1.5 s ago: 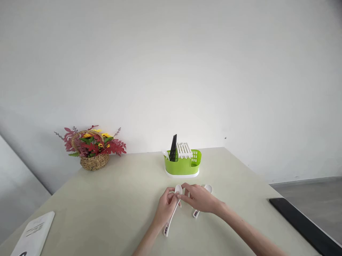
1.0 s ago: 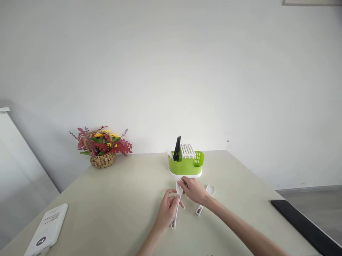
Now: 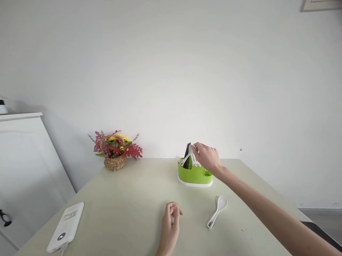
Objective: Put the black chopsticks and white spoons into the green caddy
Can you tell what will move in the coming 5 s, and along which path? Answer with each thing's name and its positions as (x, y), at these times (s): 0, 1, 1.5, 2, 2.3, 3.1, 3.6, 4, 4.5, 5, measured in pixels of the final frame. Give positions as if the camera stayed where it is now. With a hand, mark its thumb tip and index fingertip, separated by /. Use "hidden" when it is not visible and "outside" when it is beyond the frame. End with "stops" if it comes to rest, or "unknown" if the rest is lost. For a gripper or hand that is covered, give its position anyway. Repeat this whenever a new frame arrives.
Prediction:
white soup spoon: (217, 210) (217, 210) (217, 210) (217, 210) (218, 212) (188, 155) hidden hidden hidden hidden
left hand: (178, 207)/(179, 209) (183, 212)/(184, 217) (183, 213)/(185, 218) (185, 216)/(186, 219) stops
right hand: (193, 147)/(194, 150) (183, 164)/(182, 164) (183, 169)/(180, 168) (220, 197)/(218, 194) (226, 201)/(220, 198) (201, 147)/(194, 145) (195, 166)/(186, 163) (189, 164)/(185, 164) (196, 170)/(190, 159) (201, 170)/(195, 157)

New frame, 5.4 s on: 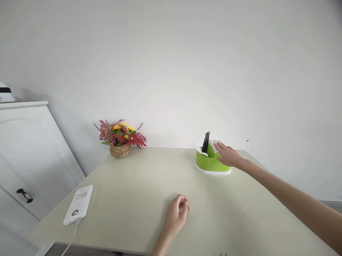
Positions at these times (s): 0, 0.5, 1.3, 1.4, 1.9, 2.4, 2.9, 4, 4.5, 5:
green utensil caddy: (213, 161) (229, 161) (240, 158) stops
left hand: (188, 201)/(189, 204) (188, 202)/(190, 204) (187, 203)/(190, 206) (186, 206)/(189, 208) (187, 211)/(185, 197) (187, 213)/(190, 204) (187, 212)/(191, 208) stops
right hand: (219, 156)/(213, 144) (239, 157)/(231, 143) (226, 188)/(226, 173) (220, 199)/(220, 183) (208, 210)/(208, 195) unknown

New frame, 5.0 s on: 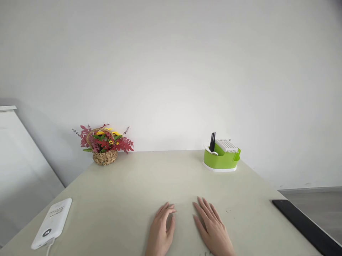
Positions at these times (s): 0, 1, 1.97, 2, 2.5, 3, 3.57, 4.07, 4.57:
green utensil caddy: (221, 158) (220, 159) (191, 169) (190, 170) stops
bunch of black chopsticks: (212, 142) (212, 142) (212, 142) (212, 142) (212, 142) (175, 157) (174, 157) (162, 127) (125, 201)
left hand: (174, 217)/(177, 214) (171, 217)/(174, 216) (175, 215)/(177, 214) (175, 215)/(177, 214) (175, 168)/(175, 168) (180, 142)/(173, 141) (176, 141)/(174, 142) (133, 113)/(140, 120) (139, 167)/(133, 172)
right hand: (195, 218)/(193, 202) (226, 171)/(233, 159) (199, 192)/(201, 172) (198, 194)/(199, 173) (206, 213)/(205, 195) (203, 215)/(201, 200) (204, 214)/(200, 200) (204, 214)/(200, 201) (205, 215)/(201, 203)

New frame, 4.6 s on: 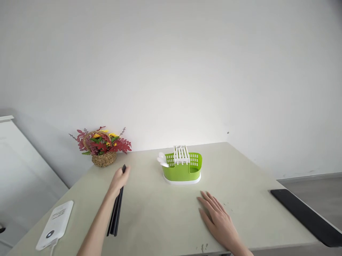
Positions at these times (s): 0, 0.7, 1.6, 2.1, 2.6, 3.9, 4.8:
bunch of black chopsticks: (117, 203) (116, 210) (112, 206) stops
left hand: (134, 168)/(129, 173) (127, 179)/(127, 181) (156, 153)/(156, 152) (169, 157)/(166, 154) (167, 159)/(166, 155) (170, 160)/(169, 153) (170, 148)/(168, 157)

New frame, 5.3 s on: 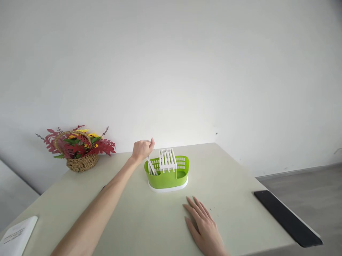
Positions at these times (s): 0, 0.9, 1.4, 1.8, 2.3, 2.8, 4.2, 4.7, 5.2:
green utensil caddy: (167, 175) (167, 175) (167, 175) (167, 175) (167, 175) (167, 175) (123, 163) stops
bunch of white soup spoons: (151, 164) (113, 199) (110, 207) (109, 209) (109, 206) (109, 199) stops
left hand: (154, 140)/(151, 151) (129, 172)/(120, 185) (129, 179)/(119, 192) (129, 181)/(122, 192) (129, 182)/(127, 181) (143, 155)/(145, 152) (124, 154)/(124, 146) (158, 181)/(160, 172) (163, 198)/(161, 200)

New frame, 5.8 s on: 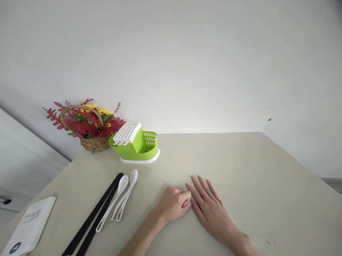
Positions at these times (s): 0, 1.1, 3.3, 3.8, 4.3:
bunch of black chopsticks: (96, 214) (96, 214) hidden (101, 203) (94, 204)

